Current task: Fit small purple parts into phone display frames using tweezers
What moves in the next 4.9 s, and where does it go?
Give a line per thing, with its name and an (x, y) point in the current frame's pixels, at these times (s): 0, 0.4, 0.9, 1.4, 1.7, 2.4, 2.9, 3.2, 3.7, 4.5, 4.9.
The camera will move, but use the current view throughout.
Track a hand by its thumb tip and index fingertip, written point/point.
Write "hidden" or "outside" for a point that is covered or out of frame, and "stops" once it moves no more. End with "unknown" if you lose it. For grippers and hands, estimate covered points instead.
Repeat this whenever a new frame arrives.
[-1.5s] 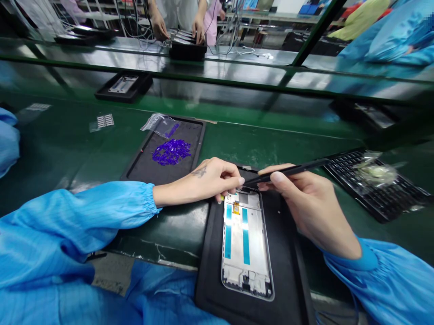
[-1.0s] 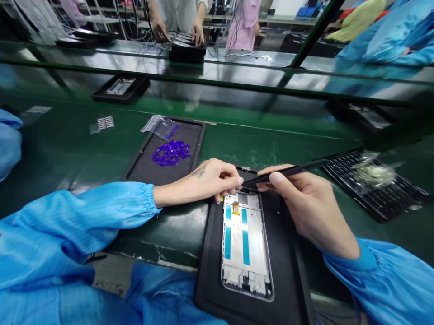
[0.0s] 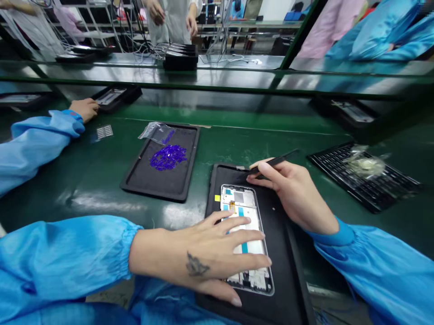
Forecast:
black tweezers: (271, 163) (266, 168) (264, 176) (264, 174) (263, 176) (263, 172) (263, 179) (262, 178) (261, 175) stops
phone display frame: (244, 238) (253, 237) (257, 237) stops
left hand: (245, 311)/(267, 266) (250, 292)/(258, 252) (265, 296)/(252, 247) (264, 300)/(254, 250) (265, 299)/(255, 249) (270, 309)/(255, 248) (271, 307)/(256, 248) (271, 302)/(255, 247) (268, 315)/(255, 247) (269, 312)/(256, 247) (272, 314)/(256, 247)
right hand: (257, 162)/(252, 168) (251, 168)/(247, 171) (248, 178)/(243, 182) (247, 177)/(243, 179) (246, 179)/(241, 183) (248, 176)/(240, 177) (247, 182)/(237, 181) (248, 182)/(239, 185) (246, 179)/(240, 184) (245, 177)/(239, 178) (244, 177)/(239, 180)

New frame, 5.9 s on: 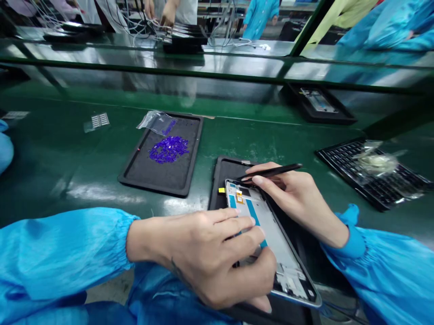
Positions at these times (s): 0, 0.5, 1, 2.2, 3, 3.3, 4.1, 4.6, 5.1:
black tweezers: (270, 172) (280, 161) (364, 139) (282, 214) outside (293, 141) (280, 151) hidden hidden
phone display frame: (266, 239) (251, 230) (243, 212) (212, 93) stops
black foam tray: (259, 241) (259, 241) (259, 230) (213, 95) stops
phone display frame: hidden hidden hidden (316, 104) (279, 156) (246, 218) (251, 214) stops
black foam tray: hidden hidden hidden (307, 108) (273, 165) (252, 226) (252, 233) stops
left hand: (269, 314)/(264, 251) (252, 291)/(255, 256) (239, 284)/(220, 269) (301, 128)/(300, 121) (256, 200)/(254, 188) (231, 289)/(212, 270) (182, 141)/(181, 145) (181, 151)/(179, 152) (184, 151)/(182, 150)
right hand: (253, 176)/(244, 178) (264, 164)/(256, 163) (353, 132)/(323, 137) (273, 215)/(266, 202) (416, 131)/(398, 124) (272, 143)/(267, 142) (264, 151)/(256, 151) unknown

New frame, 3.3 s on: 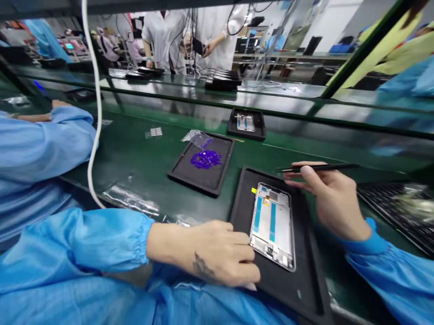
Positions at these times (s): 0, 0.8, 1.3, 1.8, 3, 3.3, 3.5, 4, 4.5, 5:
black tweezers: (317, 168) (306, 176) hidden hidden (317, 179) (316, 181) (317, 180) (316, 177) (315, 177) (320, 177)
left hand: (256, 280)/(238, 263) (218, 156)/(216, 160) (216, 164)/(213, 165) (218, 165)/(215, 164) (283, 179)/(274, 186) (281, 179)/(276, 185) (280, 178)/(276, 183) (281, 175)/(280, 182) (288, 176)/(275, 187) (294, 172)/(275, 184)
right hand: (298, 167)/(293, 167) (290, 173)/(282, 175) unknown

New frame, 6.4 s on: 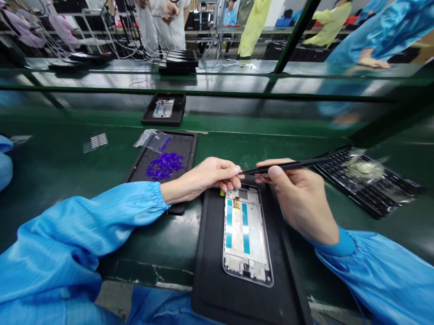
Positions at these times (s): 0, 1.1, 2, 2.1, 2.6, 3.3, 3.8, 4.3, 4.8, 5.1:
black tweezers: (285, 166) (287, 166) (287, 166) (286, 166) (287, 166) (270, 165) (263, 172) stops
left hand: (255, 167)/(239, 180) (254, 167)/(243, 180) (255, 167)/(242, 180) (255, 167)/(242, 180) (254, 168)/(240, 181) (240, 290)/(252, 243) (255, 294)/(244, 243) (257, 304)/(247, 244) (256, 303)/(247, 245) (252, 299)/(245, 245)
right hand: (268, 165)/(259, 163) (270, 164)/(260, 162) (269, 166)/(262, 163) (270, 165)/(262, 162) (268, 167)/(261, 164) (252, 166)/(249, 170) (247, 173)/(245, 177) (247, 179)/(243, 181) stops

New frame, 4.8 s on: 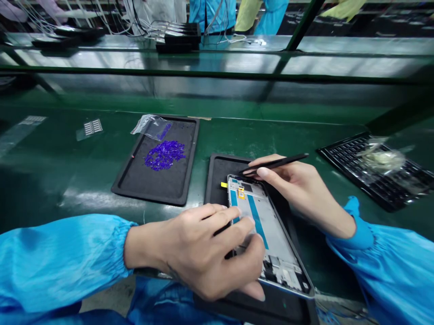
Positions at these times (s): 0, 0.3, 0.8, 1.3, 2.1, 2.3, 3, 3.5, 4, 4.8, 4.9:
black tweezers: (275, 163) (274, 163) (274, 164) (273, 166) (301, 148) (320, 142) (396, 140) (346, 151) (313, 163) (309, 153) (306, 153)
phone display frame: (263, 232) (263, 233) (264, 233) (263, 236) hidden hidden (286, 146) (245, 82) (277, 54) stops
black foam tray: (253, 237) (253, 237) (253, 237) (253, 237) (267, 250) (288, 268) (272, 149) (246, 87) (281, 60) stops
left hand: (264, 301)/(254, 240) (259, 296)/(252, 239) (262, 303)/(252, 240) (260, 300)/(252, 242) (246, 270)/(247, 241) (251, 300)/(239, 261) (224, 172)/(217, 165) (218, 112)/(218, 102) (247, 249)/(263, 220) (245, 243)/(271, 229) (245, 243)/(271, 230)
right hand: (255, 168)/(248, 171) (255, 168)/(249, 169) (254, 169)/(248, 173) (255, 170)/(248, 170) (287, 147)/(273, 148) (308, 138)/(287, 142) (375, 134)/(341, 137) (339, 148)/(304, 147) (310, 165)/(280, 164) (300, 150)/(287, 154) (294, 149)/(284, 151)

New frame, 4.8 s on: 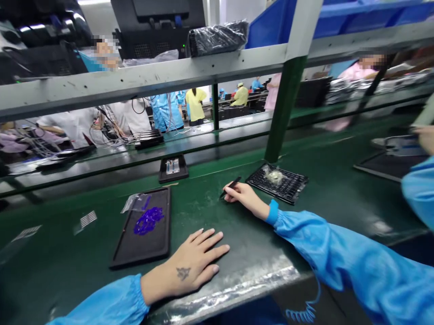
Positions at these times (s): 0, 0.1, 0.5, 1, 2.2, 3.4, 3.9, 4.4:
black tweezers: (230, 188) (231, 188) (232, 186) (234, 184) (205, 196) (208, 201) (206, 201) (203, 202)
left hand: (218, 269)/(230, 248) (217, 270)/(230, 249) (216, 269)/(229, 250) (216, 268)/(227, 249) (215, 264)/(224, 245) (205, 273)/(205, 279) unknown
right hand: (223, 188)/(223, 192) (223, 188)/(223, 191) (225, 188)/(223, 186) (227, 185)/(225, 182) (198, 200)/(201, 201) (200, 203)/(203, 207) (200, 205)/(202, 207) (194, 205)/(196, 205)

